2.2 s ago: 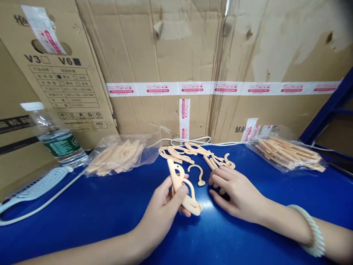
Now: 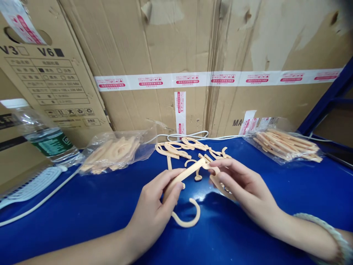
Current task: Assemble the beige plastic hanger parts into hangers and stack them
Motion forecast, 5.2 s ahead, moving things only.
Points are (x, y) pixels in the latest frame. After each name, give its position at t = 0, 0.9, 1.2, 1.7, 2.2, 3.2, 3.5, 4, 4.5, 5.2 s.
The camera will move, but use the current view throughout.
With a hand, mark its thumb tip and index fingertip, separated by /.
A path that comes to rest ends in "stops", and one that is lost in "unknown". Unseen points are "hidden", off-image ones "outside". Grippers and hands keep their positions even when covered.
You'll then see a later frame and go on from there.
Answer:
beige hanger arm: (176, 183) (185, 205) (169, 212) (170, 209) (177, 204) (191, 217) (187, 210) (167, 197) (165, 170) (162, 179)
beige hanger clip: (216, 175) (203, 211) (236, 171) (226, 161) hidden hidden hidden hidden hidden hidden
beige hanger hook: (190, 219) (181, 244) (177, 236) (185, 211) (192, 188) (216, 182) (218, 187) (215, 195) (200, 172) (203, 173)
left hand: (182, 182)/(188, 173) (184, 208)/(188, 209) (187, 186)/(190, 198) (181, 172)/(178, 182) (179, 174)/(174, 183) (197, 217)/(203, 215) (200, 219)/(203, 218) (192, 220)/(197, 235) (172, 185)/(180, 189) (151, 148)/(146, 133)
right hand: (217, 174)/(208, 166) (206, 222)/(215, 242) (232, 166)/(223, 172) (230, 160)/(221, 162) (208, 231)/(189, 217) (209, 215)/(205, 212) (211, 222)/(207, 217) (207, 203)/(209, 201) (202, 178)/(196, 177) (207, 180)/(200, 177)

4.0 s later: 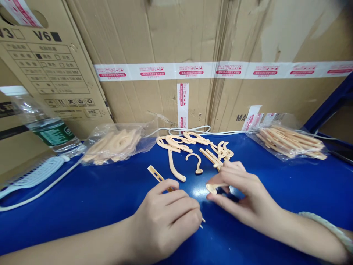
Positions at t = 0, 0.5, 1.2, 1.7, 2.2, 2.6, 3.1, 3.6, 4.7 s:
beige hanger arm: (168, 188) (166, 162) (163, 171) (163, 171) (163, 171) (161, 162) (169, 165) (171, 166) (169, 172)
beige hanger hook: (216, 188) (202, 165) (204, 167) (204, 166) (208, 167) stops
clear bag of beige hanger parts: (116, 144) (116, 144) (116, 144) (111, 143) (104, 147) stops
left hand: (192, 211)/(197, 225) (173, 178)/(180, 181) (153, 140)/(148, 124) (89, 120)/(86, 116) (145, 136)/(145, 129) (180, 190)/(186, 178) (183, 191)/(183, 183) (181, 190)/(188, 183) (176, 168)/(183, 165)
right hand: (208, 195)/(210, 194) (203, 171)/(197, 170) (208, 174)/(201, 171) (211, 176)/(203, 175) (236, 146)/(228, 143) (227, 185)/(216, 175) (227, 160)/(218, 150) (234, 166)/(230, 166) (213, 183)/(199, 178)

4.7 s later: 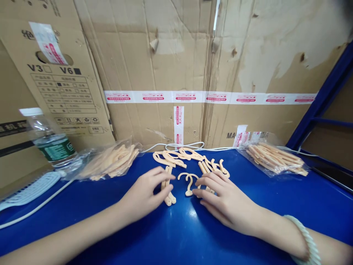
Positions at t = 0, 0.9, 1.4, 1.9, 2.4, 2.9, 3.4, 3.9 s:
beige folding hanger body: (173, 158) (181, 156) (187, 177) (193, 200) (167, 190) (183, 231) outside outside
beige hanger arm: hidden hidden (188, 189) (197, 212) (206, 198) (199, 205) hidden hidden
beige hanger clip: hidden hidden hidden (216, 189) (215, 154) (222, 176) (231, 222) (245, 263)
left hand: (170, 183)/(177, 180) (177, 156)/(178, 152) (166, 177)/(180, 170) (185, 203)/(183, 199) (171, 182)/(172, 191) (194, 205)/(191, 217) (195, 219)/(193, 238) (194, 220)/(189, 241)
right hand: (204, 198)/(192, 193) (226, 169)/(219, 167) (209, 177)/(203, 177) (205, 196)/(210, 204) (222, 167)/(224, 174) (206, 198)/(210, 194) (214, 216)/(202, 226) (214, 239)/(211, 251)

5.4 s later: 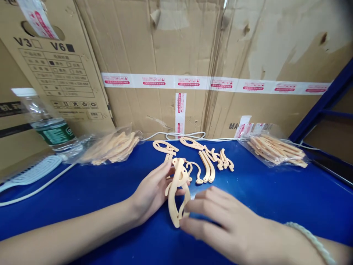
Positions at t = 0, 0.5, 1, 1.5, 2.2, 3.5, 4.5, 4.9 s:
beige folding hanger body: (173, 199) (180, 193) (180, 188) (175, 185) (175, 189) (187, 217) (176, 192) (171, 190)
beige hanger arm: (186, 197) (197, 190) (207, 183) (215, 177) (234, 160) (198, 159) (201, 163) (201, 163)
beige hanger clip: (183, 175) (188, 171) (188, 174) (176, 169) (174, 167) (194, 190) (184, 170) (180, 169)
beige hanger hook: hidden hidden hidden (190, 182) (187, 184) (202, 219) (190, 190) (194, 208)
left hand: (173, 162)/(184, 164) (189, 181)/(193, 185) (187, 179)/(190, 184) (185, 179)/(184, 174) (183, 173)/(181, 178) (201, 200)/(197, 205) (184, 177)/(184, 186) (181, 174)/(184, 180)
right hand: (197, 229)/(180, 223) (196, 217)/(188, 215) (199, 212)/(190, 207) (207, 188)/(203, 200) (219, 169)/(215, 178) (207, 174)/(200, 177) (204, 204)/(190, 199) (203, 208)/(201, 213)

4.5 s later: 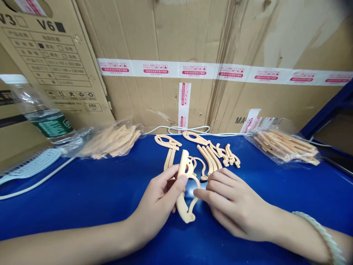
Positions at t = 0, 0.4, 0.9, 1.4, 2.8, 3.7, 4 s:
beige folding hanger body: (181, 190) (176, 188) (178, 182) (187, 182) (167, 191) (178, 190) (184, 191)
beige hanger clip: (190, 166) (186, 165) (197, 192) (223, 196) (242, 146) (224, 151) hidden
beige hanger hook: (196, 188) (201, 208) (192, 214) (184, 215) (180, 200) (201, 188) (200, 180)
left hand: (190, 175)/(190, 183) (187, 171)/(189, 177) (190, 175)/(198, 164) (188, 185)/(198, 173) (184, 166)/(186, 172) (187, 166)/(181, 169) (191, 171)/(181, 170)
right hand: (211, 203)/(195, 197) (210, 207)/(208, 213) (216, 190)/(203, 176) (208, 183)/(204, 191) (246, 138)/(232, 147) (226, 163)/(216, 159) (206, 227)/(196, 200)

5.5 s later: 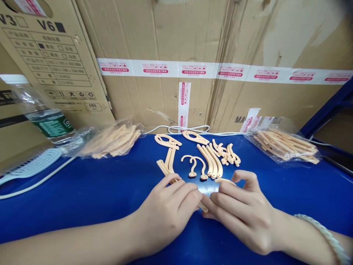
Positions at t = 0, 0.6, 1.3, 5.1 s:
beige folding hanger body: (176, 183) (173, 179) (173, 163) (171, 164)
beige hanger hook: (223, 181) (220, 179) (206, 173) (203, 166)
left hand: (196, 201)/(198, 205) (198, 205)/(193, 212) (163, 180)/(170, 182) unknown
right hand: (211, 206)/(213, 212) (208, 213)/(209, 208) (205, 181)/(202, 177) (173, 138)/(175, 135)

